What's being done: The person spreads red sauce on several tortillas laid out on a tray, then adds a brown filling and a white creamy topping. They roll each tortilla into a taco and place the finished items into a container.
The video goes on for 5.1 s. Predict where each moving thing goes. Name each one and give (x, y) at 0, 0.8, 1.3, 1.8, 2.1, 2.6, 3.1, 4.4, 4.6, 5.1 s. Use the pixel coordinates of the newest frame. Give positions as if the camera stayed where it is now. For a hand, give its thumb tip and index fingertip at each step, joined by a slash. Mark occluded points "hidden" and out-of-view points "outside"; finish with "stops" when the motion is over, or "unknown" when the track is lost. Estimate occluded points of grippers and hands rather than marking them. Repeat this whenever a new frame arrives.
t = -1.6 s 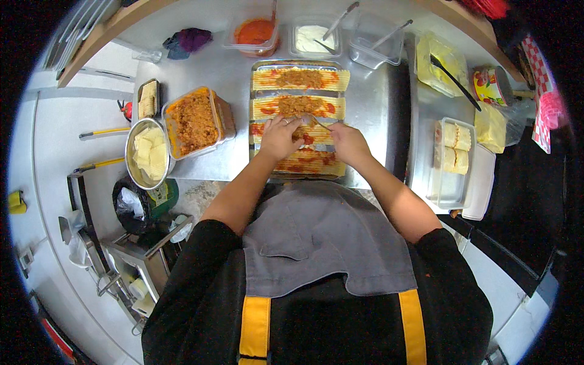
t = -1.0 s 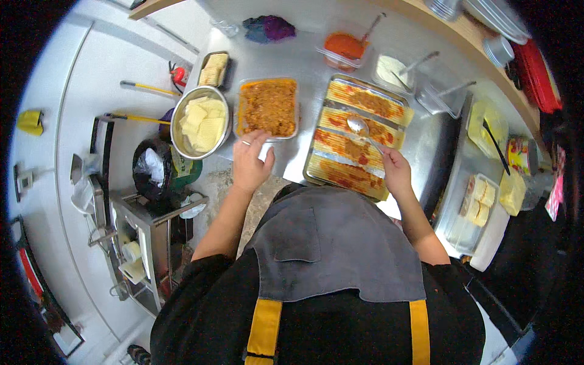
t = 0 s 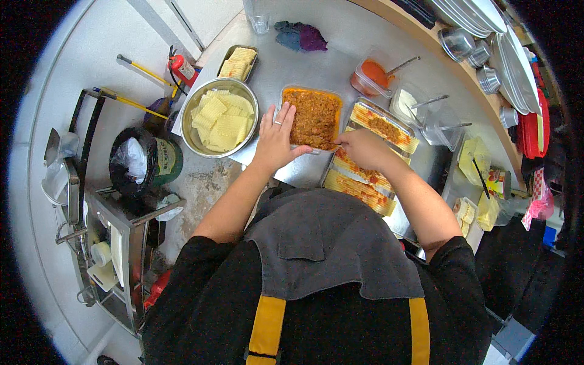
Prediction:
metal serving spoon: (332, 143) (386, 161) (382, 181) (381, 181) (388, 184) (381, 185) (382, 182) (380, 188) (380, 189) (383, 183)
left hand: (309, 151)/(292, 107) (357, 164)/(365, 148) (374, 180)/(376, 171) (372, 178)/(375, 170) (368, 177)/(371, 168) (350, 165)/(348, 157) (354, 164)/(353, 161) (369, 176)/(371, 161) (350, 170)/(355, 157) (287, 143)/(283, 123)
right hand: (346, 147)/(339, 142) (400, 172)/(394, 169) (389, 185)/(384, 184) (387, 186)/(382, 188) (400, 192)/(394, 190) (392, 202)/(389, 192) (391, 196)/(388, 185) (404, 200)/(401, 191) (391, 204)/(389, 191) (396, 196)/(393, 185)

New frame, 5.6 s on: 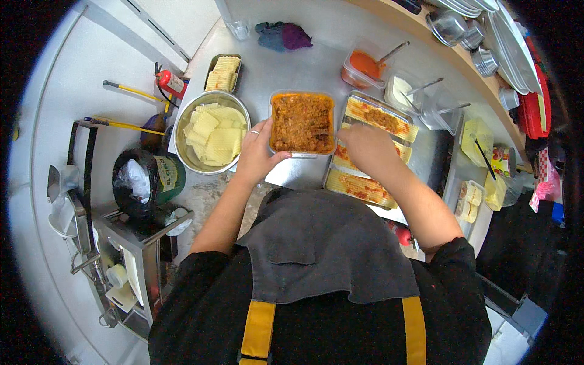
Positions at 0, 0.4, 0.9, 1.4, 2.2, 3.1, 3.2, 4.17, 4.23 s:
metal serving spoon: (330, 136) (331, 142) (358, 151) (395, 168) (400, 181) (389, 152) (367, 133) (338, 143) (339, 146)
left hand: (288, 156)/(270, 119) (292, 156)/(272, 118) (330, 153)/(337, 131) (381, 159)/(382, 151) (353, 169)/(355, 152) (309, 161)/(301, 135) (296, 152)/(277, 120) (314, 155)/(292, 110) (314, 156)/(292, 111)
right hand: (353, 143)/(344, 138) (358, 144)/(354, 144) (381, 157)/(374, 155) (409, 179)/(403, 176) (410, 190)/(405, 188) (409, 165)/(403, 162) (389, 145)/(382, 142) (351, 146)/(347, 145) (353, 145)/(349, 145)

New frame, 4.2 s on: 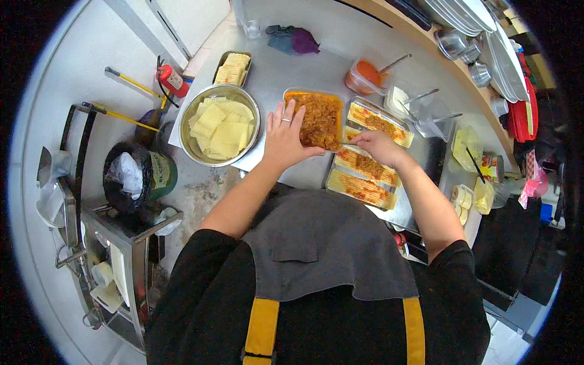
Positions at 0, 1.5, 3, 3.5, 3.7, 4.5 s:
metal serving spoon: (343, 143) (365, 194) (374, 198) (390, 190) (393, 171) (333, 135)
plastic tub of brown filling: (314, 120) (302, 116) (302, 116) (302, 116) (302, 116) (312, 118)
left hand: (320, 151)/(302, 106) (353, 192)/(358, 179) (347, 185)/(349, 180) (350, 182)/(353, 175) (336, 164)/(339, 151) (296, 110)/(299, 98)
right hand: (356, 143)/(352, 142) (371, 198)/(367, 198) (386, 209)/(381, 200) (403, 203)/(399, 196) (406, 188)/(402, 182) (348, 134)/(342, 133)

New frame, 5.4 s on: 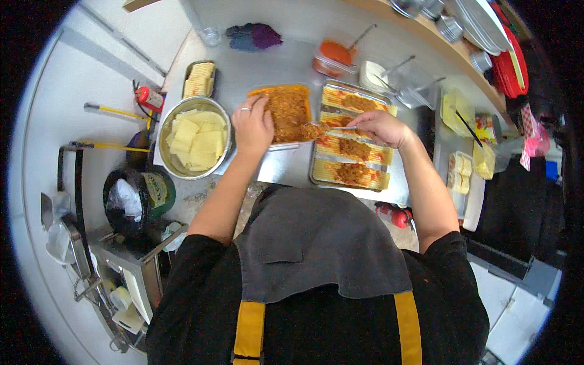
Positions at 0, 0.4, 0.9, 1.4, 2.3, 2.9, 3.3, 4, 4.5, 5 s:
metal serving spoon: (334, 129) (371, 174) (363, 181) (365, 171) (375, 173) (299, 107) (303, 128) (322, 123) (363, 157) (361, 181)
left hand: (267, 114)/(266, 99) (340, 166)/(345, 153) (353, 181)/(353, 176) (344, 178)/(344, 170) (330, 182)/(335, 168) (283, 139)/(251, 100) (292, 146)/(263, 100) (287, 138)/(281, 106) (357, 152)/(349, 128) (346, 173)/(345, 162)
right hand: (357, 128)/(349, 129) (390, 178)/(384, 177) (380, 185)/(373, 184) (386, 182)/(381, 178) (395, 185)/(389, 177) (332, 120)/(324, 112) (323, 141)/(316, 135) (337, 125)/(331, 125) (379, 167)/(371, 162) (379, 192)/(374, 189)

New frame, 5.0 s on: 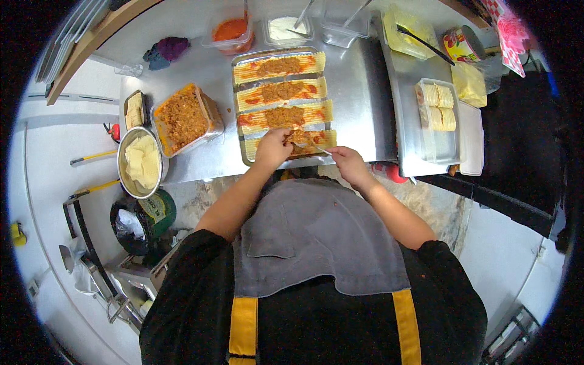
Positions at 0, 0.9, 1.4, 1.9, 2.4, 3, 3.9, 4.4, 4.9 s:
metal serving spoon: (316, 146) (328, 148) (330, 141) (322, 136) (330, 140) (240, 114) (202, 106) stops
plastic tub of brown filling: (186, 120) (186, 120) (186, 120) (186, 120) (186, 120) (186, 120) (187, 106) (183, 102) (183, 102)
clear tub of white cream: (288, 29) (288, 29) (288, 29) (288, 29) (288, 29) (288, 29) (288, 29) (284, 31) (288, 44)
small metal cream spoon: (297, 33) (297, 33) (297, 33) (297, 33) (297, 33) (297, 33) (297, 33) (297, 33) (302, 49)
left hand: (287, 144)/(286, 133) (309, 147)/(309, 136) (283, 142)/(276, 135) (293, 155)/(286, 135) (299, 153)/(296, 134) (191, 141)/(168, 140) (169, 135)/(189, 132) (194, 213)/(200, 211) (230, 230)/(222, 231)
right hand: (332, 154)/(329, 153) (337, 150)/(331, 151) (349, 150)/(342, 146) (340, 147)/(330, 138) (349, 149)/(340, 140) (271, 119)/(261, 112) (316, 59)/(315, 63) (296, 40)/(298, 41) (304, 59)/(302, 56)

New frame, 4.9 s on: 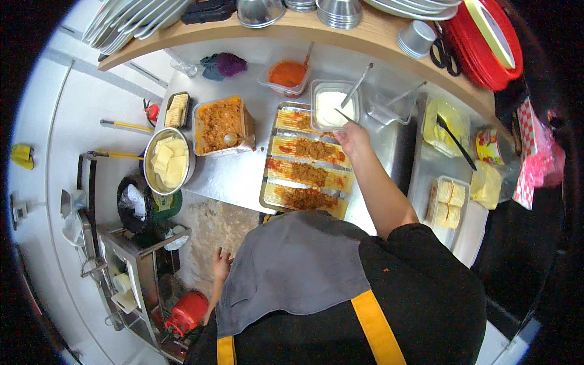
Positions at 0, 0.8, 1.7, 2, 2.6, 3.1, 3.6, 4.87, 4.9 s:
clear tub of white cream: (334, 106) (380, 191) (378, 164) stops
small metal cream spoon: (345, 116) (384, 202) (376, 192) (370, 196) (365, 194) (374, 164) (382, 170) (346, 133) (347, 133)
left hand: (226, 249)/(219, 246) (206, 227)/(200, 215) (237, 240)/(232, 230) (234, 237)/(229, 227) (229, 230)/(224, 219) (228, 228)/(224, 217) (228, 235)/(224, 225) (230, 243)/(225, 233) (230, 242)/(224, 232)
right hand: (344, 123)/(344, 119) (384, 208)/(382, 205) (377, 198)/(374, 196) (374, 201)/(371, 199) (369, 202)/(368, 200) (377, 175)/(375, 173) (387, 182)/(385, 180) (358, 138)/(360, 140) (360, 139)/(362, 141)

